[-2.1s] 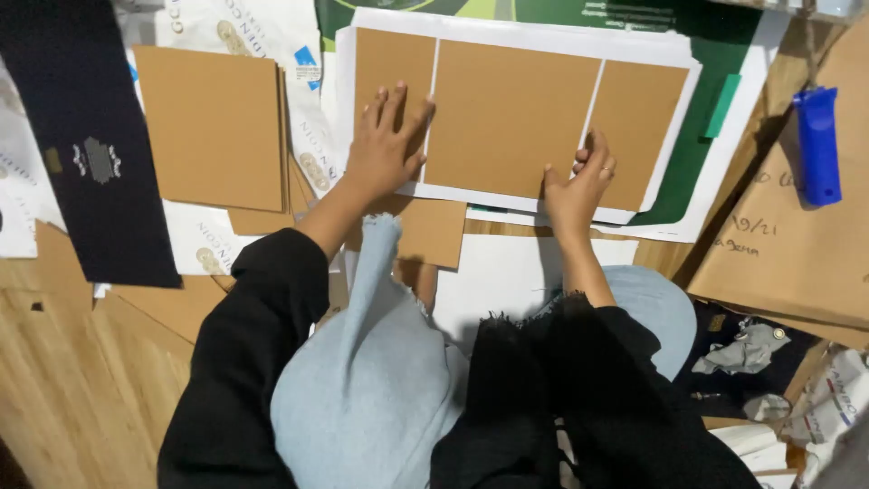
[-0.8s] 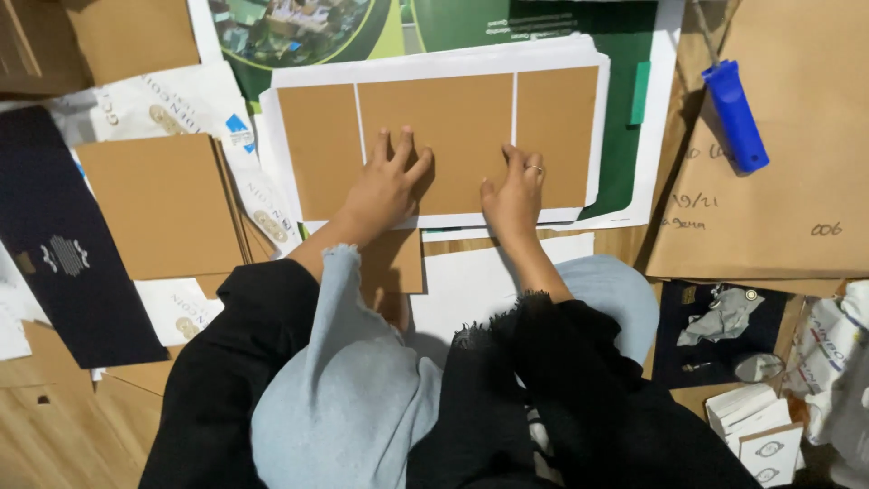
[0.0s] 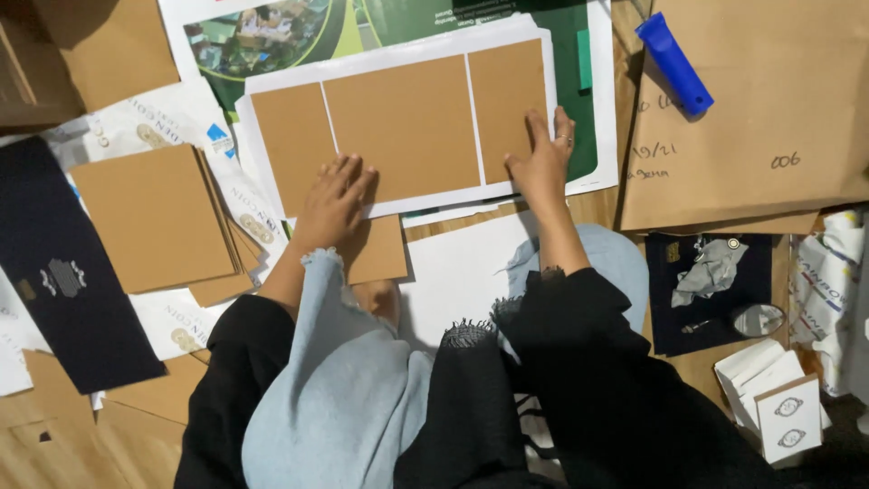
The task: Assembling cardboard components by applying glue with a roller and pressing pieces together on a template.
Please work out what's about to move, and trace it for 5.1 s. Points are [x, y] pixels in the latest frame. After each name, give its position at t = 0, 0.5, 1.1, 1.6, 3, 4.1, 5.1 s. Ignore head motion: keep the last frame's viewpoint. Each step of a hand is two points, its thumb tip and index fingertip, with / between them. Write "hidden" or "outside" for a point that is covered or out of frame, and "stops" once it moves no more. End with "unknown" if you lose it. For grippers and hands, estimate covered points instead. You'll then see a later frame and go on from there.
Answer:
left hand: [359, 201]/[376, 168] [365, 215]/[376, 175] [363, 223]/[378, 176] [367, 209]/[340, 161] [274, 222]/[254, 213] [276, 227]/[272, 230] [267, 225]/[270, 215]
right hand: [507, 161]/[530, 115] [493, 158]/[515, 118] [491, 154]/[514, 117] [492, 160]/[526, 130] [401, 155]/[414, 122] [534, 167]/[583, 171] [532, 174]/[548, 160]

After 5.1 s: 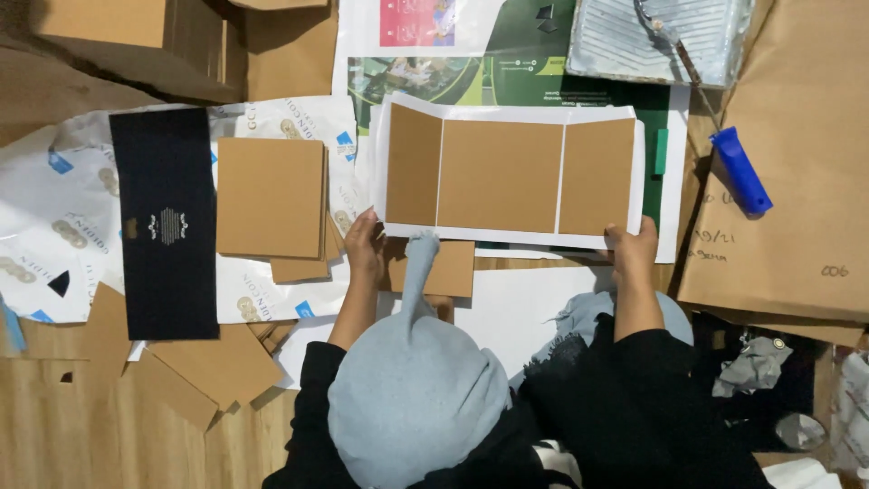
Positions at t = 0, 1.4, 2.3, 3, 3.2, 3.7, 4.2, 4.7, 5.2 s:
left hand: [372, 214]/[374, 208] [358, 213]/[358, 217] [388, 210]/[385, 208] [404, 213]/[392, 209] [403, 217]/[390, 212] [423, 220]/[407, 239] [410, 220]/[404, 233] stops
right hand: [609, 226]/[625, 217] [605, 240]/[625, 219] [616, 230]/[637, 211] [622, 223]/[641, 203] [621, 223]/[641, 205] [595, 214]/[628, 217] [598, 217]/[624, 217] [592, 215]/[612, 207] [595, 213]/[618, 205]

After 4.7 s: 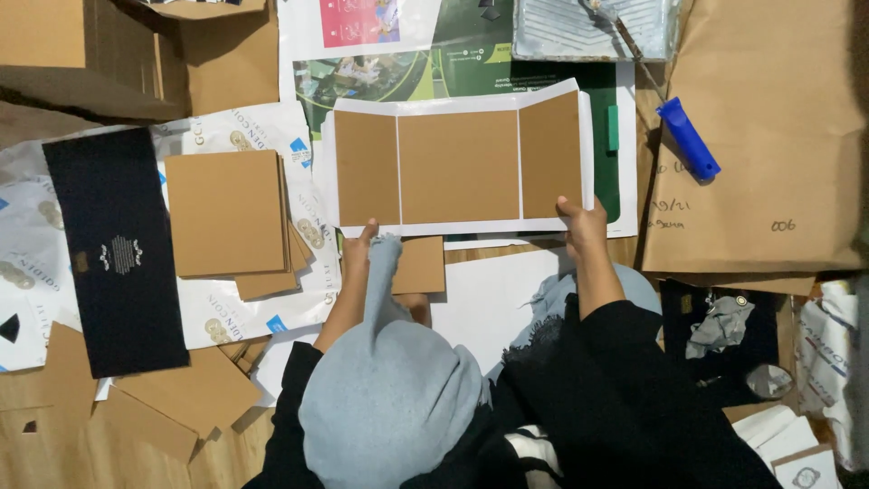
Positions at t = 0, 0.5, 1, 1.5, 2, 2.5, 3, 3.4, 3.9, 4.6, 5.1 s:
white sheet with three brown cardboard panels: [459, 166] [457, 166] [461, 165] [461, 169] [468, 163] [471, 160] [472, 151] [473, 152] [472, 155] [469, 158] [466, 166]
left hand: [377, 222]/[369, 235] [373, 223]/[373, 236] [374, 221]/[366, 236] [422, 182]/[429, 154] [535, 188]/[543, 139] [532, 189]/[543, 139] [525, 108]/[552, 90] [522, 100]/[521, 98] [524, 81]/[502, 99] [400, 74]/[380, 107] [349, 114]/[334, 126]
right hand: [553, 197]/[572, 187] [556, 195]/[578, 185] [564, 193]/[583, 192] [581, 184]/[599, 182] [578, 185]/[595, 184] [579, 164]/[590, 152] [582, 158]/[599, 135] [582, 158]/[599, 136] [586, 158]/[595, 136] [582, 165]/[590, 156] [580, 168]/[592, 161]

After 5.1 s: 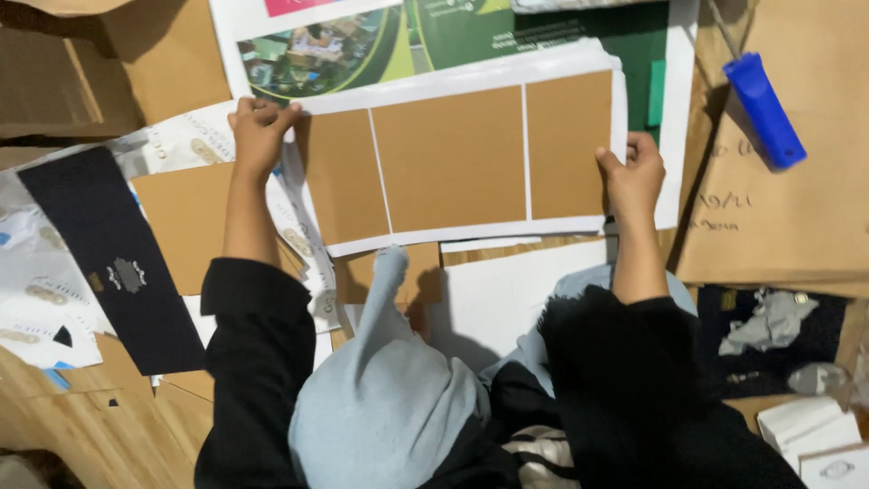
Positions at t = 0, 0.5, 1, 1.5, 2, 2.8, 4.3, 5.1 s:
white sheet with three brown cardboard panels: [452, 159] [451, 159] [451, 162] [451, 163] [449, 169] [444, 182] [429, 149] hidden
left hand: [301, 107]/[290, 121] [326, 160]/[311, 158] [333, 211]/[314, 196] [317, 205]/[307, 194] [321, 224]/[302, 207] [326, 233]/[309, 217] [239, 214]/[191, 175] unknown
right hand: [600, 149]/[617, 138] [603, 153]/[618, 146] [612, 149]/[619, 144] [603, 156]/[617, 149] [604, 173]/[624, 162] [590, 184]/[607, 170] [667, 183]/[716, 140] outside

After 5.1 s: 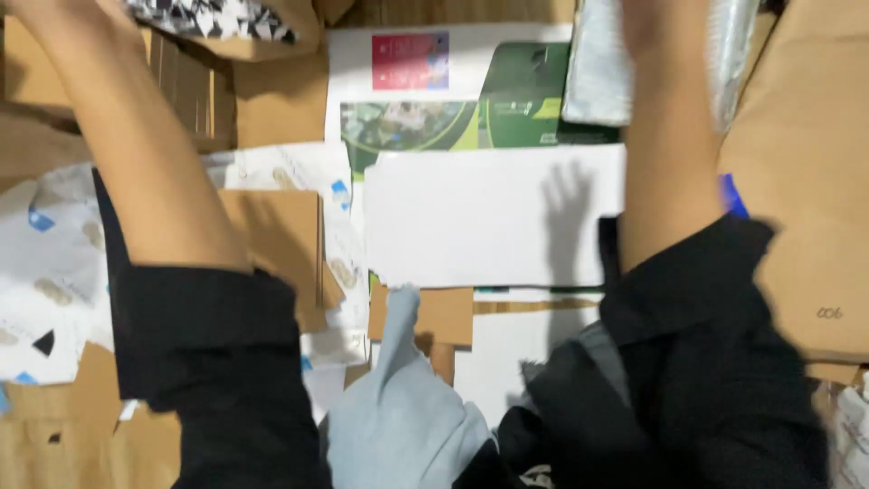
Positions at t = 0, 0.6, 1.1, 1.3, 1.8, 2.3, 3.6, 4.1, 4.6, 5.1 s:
glue roller with blue handle: [728, 183] [728, 183] [728, 183] [728, 183] [728, 183] [728, 183] [662, 61] [633, 189] [658, 181] [667, 34]
right hand: [639, 43]/[667, 1] [574, 249]/[583, 239] [595, 253]/[633, 233] [602, 255]/[647, 240] [660, 214]/[673, 219] [766, 201]/[734, 204] [641, 101]/[647, 87] [602, 225]/[606, 214] [632, 207]/[649, 201] [642, 72]/[660, 52]

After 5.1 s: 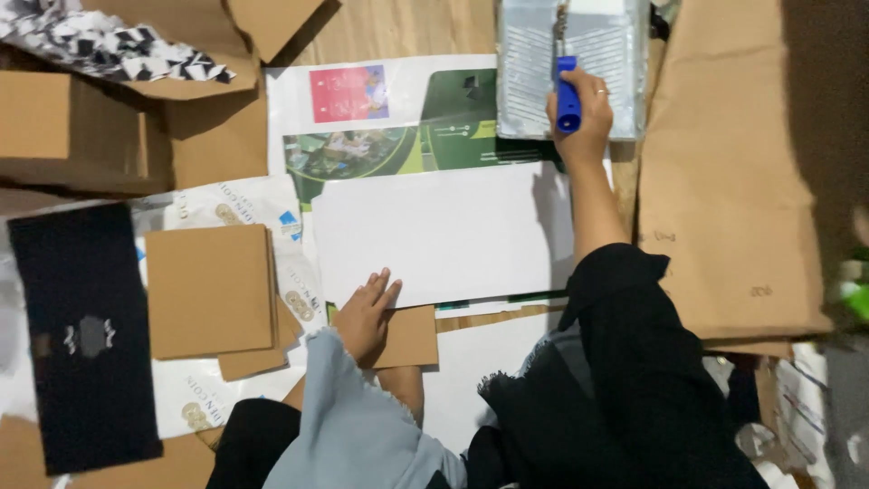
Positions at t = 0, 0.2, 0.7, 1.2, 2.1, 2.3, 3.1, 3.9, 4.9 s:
glue roller with blue handle: [565, 61] [550, 63] [618, 184] [628, 294] [621, 180] [621, 180] [621, 180] [642, 165] [524, 256]
left hand: [383, 311]/[397, 281] [386, 311]/[397, 283] [376, 311]/[381, 277] [363, 311]/[368, 284] [365, 236]/[353, 190] [367, 234]/[362, 173] [363, 234]/[368, 201] [355, 310]/[359, 279] [352, 304]/[346, 299]
right hand: [551, 94]/[563, 76] [538, 102]/[549, 80] [660, 196]/[680, 193] [750, 271]/[750, 271] [656, 214]/[630, 215] [567, 235]/[585, 229] [549, 248]/[572, 236] [695, 214]/[676, 214] [565, 220]/[583, 229]

